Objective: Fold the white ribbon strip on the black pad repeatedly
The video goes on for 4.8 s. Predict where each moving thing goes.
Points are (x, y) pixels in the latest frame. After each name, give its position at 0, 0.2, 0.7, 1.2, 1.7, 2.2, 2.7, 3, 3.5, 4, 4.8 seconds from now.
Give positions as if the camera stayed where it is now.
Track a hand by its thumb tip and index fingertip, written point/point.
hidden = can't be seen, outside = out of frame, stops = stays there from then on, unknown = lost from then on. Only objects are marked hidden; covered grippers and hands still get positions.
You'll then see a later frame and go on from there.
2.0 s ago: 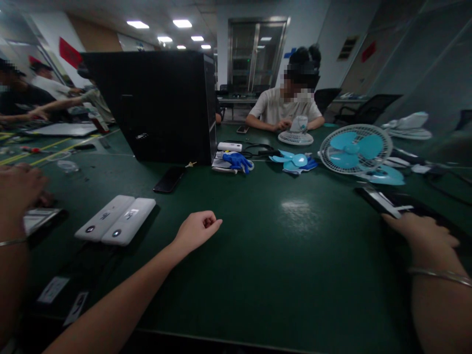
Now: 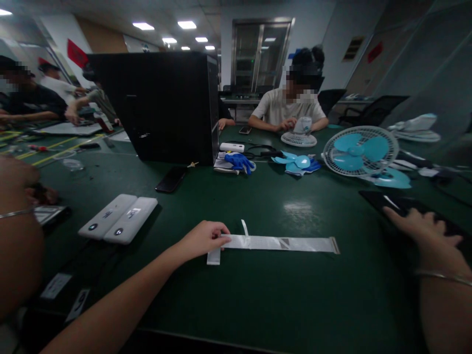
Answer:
white flat ribbon cable: (273, 243) (273, 246) (278, 260) (279, 275) (271, 253) (258, 243) (255, 245) (253, 245) (257, 246) (258, 247) (363, 211)
black rectangular pad: (414, 214) (412, 213) (378, 209) (261, 214) (237, 232) (239, 232) (239, 232) (239, 232) (239, 232) (238, 233) (370, 211)
left hand: (229, 239)/(229, 239) (230, 240)/(229, 241) (232, 245)/(233, 247) (231, 253)/(231, 252) (226, 239)/(225, 242) (224, 240)/(218, 244) (225, 244)/(211, 249) (226, 244)/(210, 246) (227, 241)/(212, 240) (218, 212)/(208, 224) (218, 212)/(207, 223)
right hand: (384, 202)/(411, 210) (386, 205)/(407, 213) (361, 203)/(374, 199) (265, 234)/(256, 210) (266, 248)/(252, 225) (263, 253)/(241, 239) (261, 255)/(241, 245) (259, 257)/(241, 246) (254, 272)/(239, 245) (254, 266)/(240, 226) (356, 211)/(370, 209)

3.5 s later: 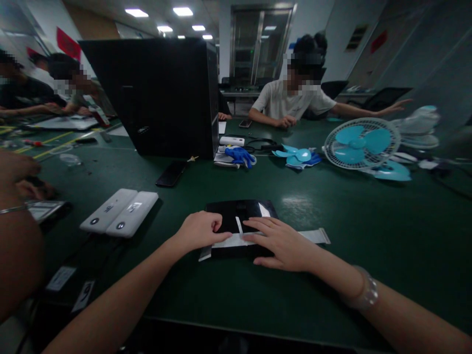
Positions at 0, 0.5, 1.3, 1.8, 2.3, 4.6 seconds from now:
white flat ribbon cable: (260, 238) (261, 239) (364, 204) hidden hidden (275, 249)
black rectangular pad: (240, 224) (241, 225) (373, 203) (393, 204) (426, 207) (401, 204)
left hand: (230, 234)/(215, 233) (221, 205)/(211, 217) (220, 205)/(209, 216) (221, 206)/(210, 217) (221, 206)/(211, 217) (233, 240)/(232, 244)
right hand: (257, 263)/(242, 237) (257, 258)/(242, 219) (357, 204)/(372, 202) unknown

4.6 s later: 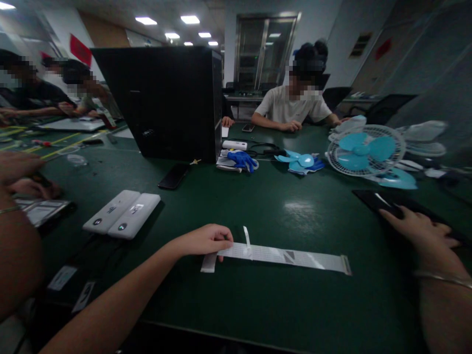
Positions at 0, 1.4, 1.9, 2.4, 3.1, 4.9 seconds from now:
white flat ribbon cable: (275, 256) (273, 254) (264, 250) (262, 252) (266, 254) (405, 221)
black rectangular pad: (406, 212) (246, 237) (247, 237) (247, 237) (246, 238) (417, 218)
left hand: (233, 245)/(232, 249) (233, 243)/(231, 246) (233, 247)/(227, 248) (231, 250)/(225, 246) (226, 217)/(215, 227) (226, 222)/(216, 230)
right hand: (384, 203)/(402, 205) (278, 259)/(259, 239) (267, 257)/(246, 249) (263, 263)/(245, 253) (261, 272)/(245, 235) (414, 212)/(422, 218)

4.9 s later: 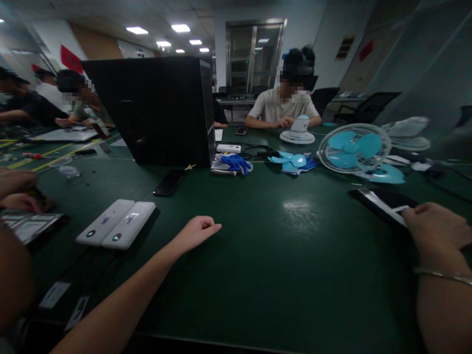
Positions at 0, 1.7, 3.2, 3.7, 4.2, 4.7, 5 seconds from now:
white flat ribbon cable: (395, 214) (338, 200) (276, 271) (274, 283) (269, 238) (262, 236) (260, 236)
black rectangular pad: (406, 211) (423, 222) (322, 201) (247, 226) stops
left hand: (221, 226)/(212, 234) (217, 216)/(221, 221) (229, 257)/(224, 260) (226, 264)/(222, 267) (228, 235)/(226, 242) (222, 231)/(227, 225) (223, 234)/(226, 230)
right hand: (401, 206)/(410, 211) (324, 198)/(321, 195) (309, 205)/(315, 190) (256, 257)/(242, 223) (273, 248)/(257, 223) (265, 242)/(249, 236) (265, 241)/(247, 236)

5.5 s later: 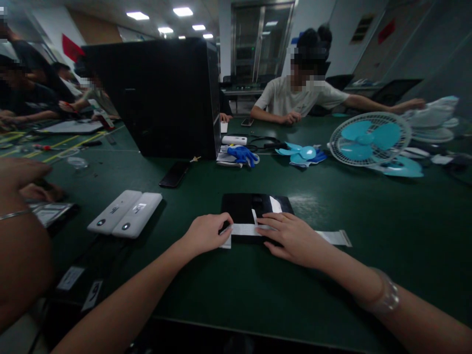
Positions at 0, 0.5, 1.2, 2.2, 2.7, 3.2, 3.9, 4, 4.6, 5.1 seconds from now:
white flat ribbon cable: (271, 231) (276, 232) (285, 226) (402, 202) (379, 190) (356, 178) (286, 229) (286, 229) (288, 241) (289, 256)
black rectangular pad: (258, 215) (257, 216) (268, 211) (423, 206) (431, 210) (431, 210) (431, 210) (431, 210) (399, 201) (277, 205)
left hand: (231, 230)/(231, 226) (228, 218)/(226, 220) (225, 215)/(222, 218) (227, 221)/(223, 223) (226, 220)/(223, 223) (225, 213)/(225, 203) (233, 227)/(234, 227) (233, 228)/(233, 228) (236, 240)/(241, 233) (233, 257)/(237, 252)
right hand: (268, 243)/(255, 231) (268, 245)/(257, 217) (274, 234)/(269, 203) (393, 199)/(428, 208) unknown

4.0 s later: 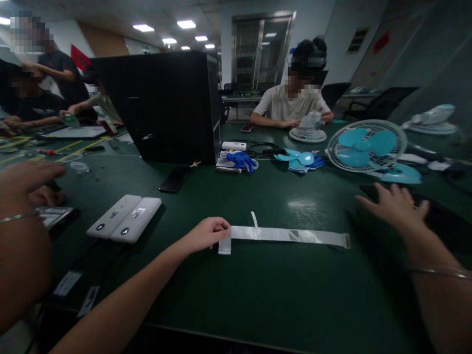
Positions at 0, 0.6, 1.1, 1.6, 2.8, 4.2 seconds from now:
white flat ribbon cable: (284, 235) (285, 247) (286, 262) (276, 250) (270, 239) (268, 239)
black rectangular pad: (426, 218) (395, 208) (274, 211) (248, 227) stops
left hand: (231, 233)/(231, 233) (233, 246)/(239, 239) (230, 263)/(234, 258) (232, 251)/(227, 249) (233, 235)/(226, 237) (231, 233)/(223, 239)
right hand: (355, 194)/(373, 186) (369, 202)/(388, 200) (279, 234)/(271, 207) (265, 245)/(256, 224) (265, 251)/(253, 240) (267, 254)/(252, 234)

